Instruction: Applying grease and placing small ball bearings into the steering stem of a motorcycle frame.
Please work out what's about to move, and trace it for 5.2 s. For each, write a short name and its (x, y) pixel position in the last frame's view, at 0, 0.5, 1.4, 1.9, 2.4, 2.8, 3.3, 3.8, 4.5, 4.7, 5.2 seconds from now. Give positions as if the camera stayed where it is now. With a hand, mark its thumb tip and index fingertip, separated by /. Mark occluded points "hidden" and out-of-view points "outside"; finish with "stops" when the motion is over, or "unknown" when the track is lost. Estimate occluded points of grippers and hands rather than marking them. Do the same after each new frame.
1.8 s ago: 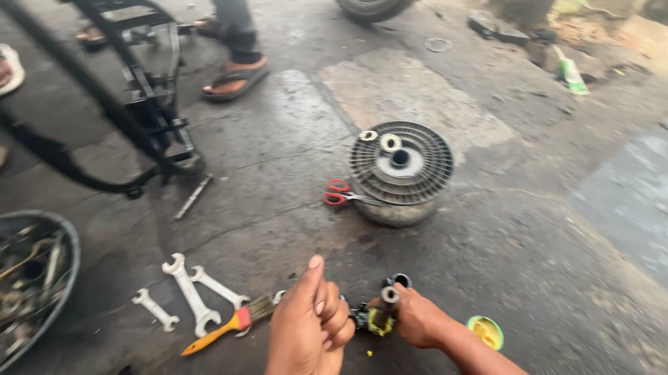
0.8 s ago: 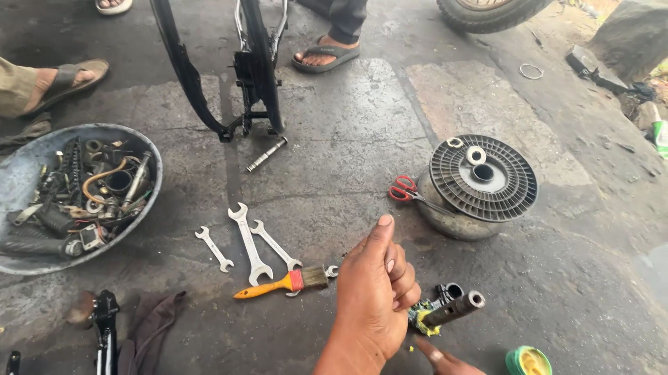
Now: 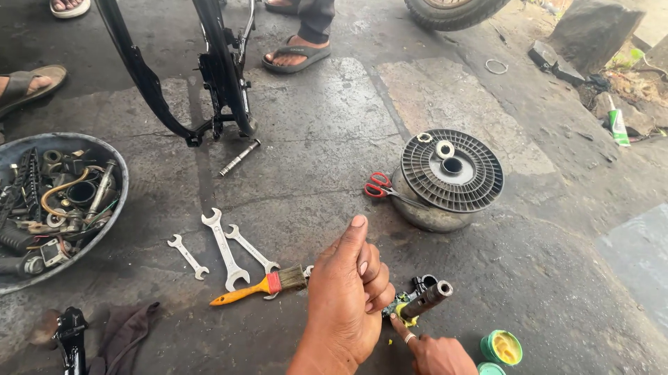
left hand: (353, 221)/(356, 264) (359, 220)/(361, 266) (358, 229)/(357, 278) (352, 225)/(353, 278) (338, 225)/(340, 280) (347, 220)/(348, 276) (359, 224)/(358, 281) (359, 222)/(359, 281) (363, 222)/(362, 284) (368, 224)/(367, 285) (374, 236)/(375, 291)
right hand: (419, 360)/(398, 316) (428, 359)/(400, 329) (387, 342)/(422, 318) (377, 337)/(412, 327) (380, 321)/(384, 326) (384, 359)/(423, 332) (376, 356)/(415, 323) (378, 364)/(401, 315) (389, 366)/(407, 317) (390, 365)/(407, 316) (398, 372)/(406, 325)

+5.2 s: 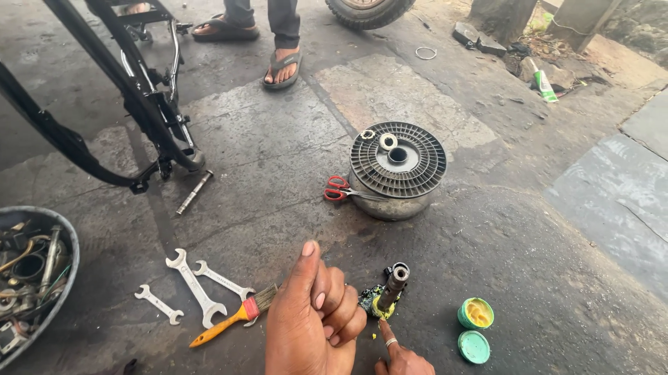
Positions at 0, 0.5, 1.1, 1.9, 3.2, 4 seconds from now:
left hand: (303, 243)/(313, 298) (331, 248)/(339, 298) (330, 236)/(339, 276) (330, 231)/(338, 270) (317, 231)/(325, 275) (321, 233)/(330, 277)
right hand: (385, 364)/(386, 316) (388, 366)/(387, 320) (461, 328)/(470, 312) (426, 335)/(422, 307) (405, 314)/(379, 302) (399, 317)/(391, 309)

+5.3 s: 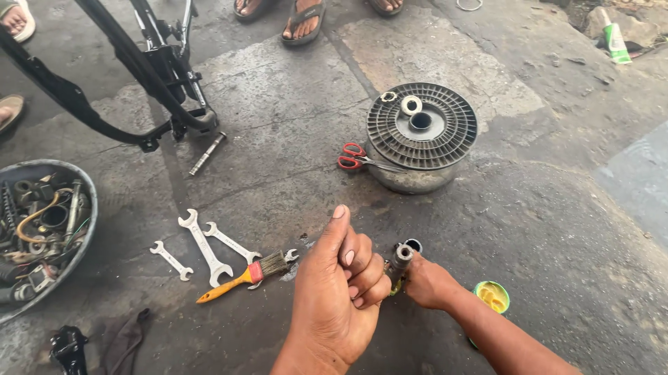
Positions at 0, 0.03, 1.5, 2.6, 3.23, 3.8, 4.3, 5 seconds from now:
right hand: (406, 280)/(395, 267) (406, 279)/(395, 266) (388, 336)/(412, 286) (394, 335)/(398, 289) (415, 324)/(397, 301) (423, 326)/(400, 297) (430, 323)/(403, 289) (424, 332)/(400, 296)

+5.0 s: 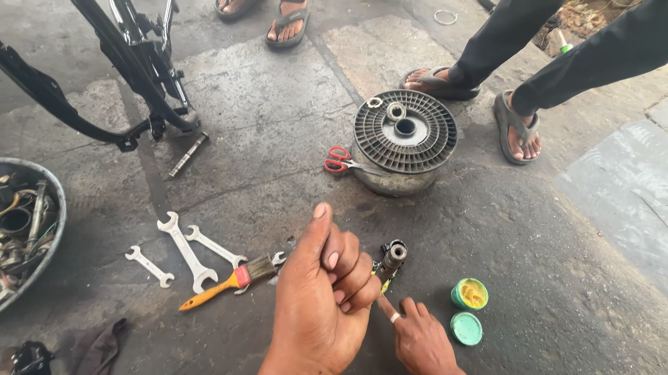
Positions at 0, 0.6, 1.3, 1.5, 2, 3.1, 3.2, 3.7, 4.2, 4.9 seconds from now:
right hand: (400, 330)/(377, 297) (396, 328)/(384, 291) (395, 333)/(381, 291) (401, 331)/(386, 291) (399, 332)/(389, 287) (385, 331)/(377, 289) (384, 328)/(377, 289) (376, 319)/(376, 302) (376, 333)/(370, 291) (388, 333)/(380, 290)

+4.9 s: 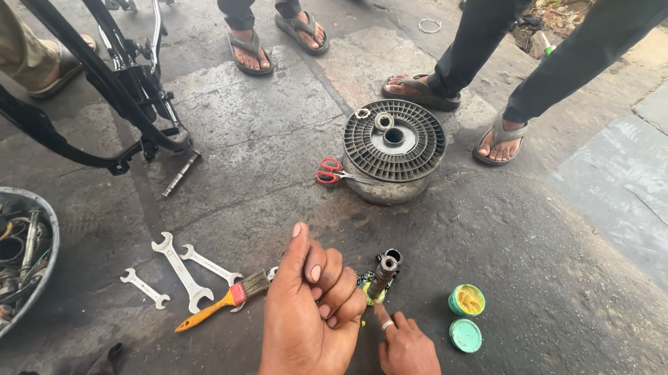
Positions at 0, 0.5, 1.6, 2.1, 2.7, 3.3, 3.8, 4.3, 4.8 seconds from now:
left hand: (295, 227)/(311, 275) (293, 228)/(309, 275) (293, 225)/(308, 274) (299, 225)/(313, 273) (298, 229)/(313, 280) (302, 225)/(316, 274) (325, 237)/(340, 281) (331, 233)/(343, 267) (301, 150)/(311, 175)
right hand: (386, 347)/(377, 302) (385, 346)/(369, 304) (378, 332)/(388, 303) (367, 341)/(368, 304) (376, 334)/(371, 295) (381, 327)/(379, 321) (387, 336)/(381, 330) (423, 297)/(414, 275) (489, 245)/(479, 221)

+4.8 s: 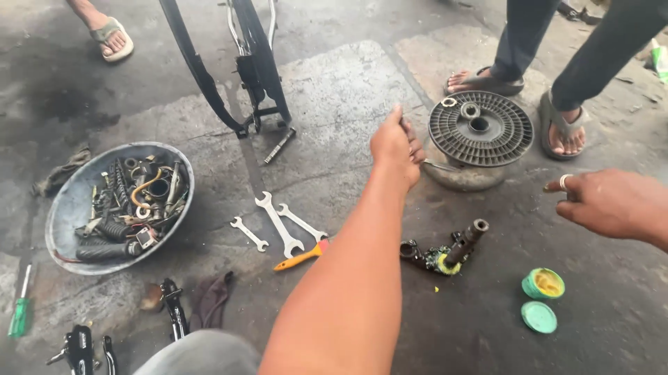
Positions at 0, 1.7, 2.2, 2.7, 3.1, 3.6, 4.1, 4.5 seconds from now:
bunch of small steel ball bearings: hidden (487, 208) (477, 205) (450, 211) (439, 215) (452, 197) (453, 188) (470, 194)
left hand: (398, 105)/(405, 127) (450, 169)/(493, 156) (435, 165)/(482, 145) (416, 173)/(454, 160) (404, 178)/(443, 166) (413, 161)/(452, 147) (406, 148)/(459, 130) (417, 154)/(479, 118)

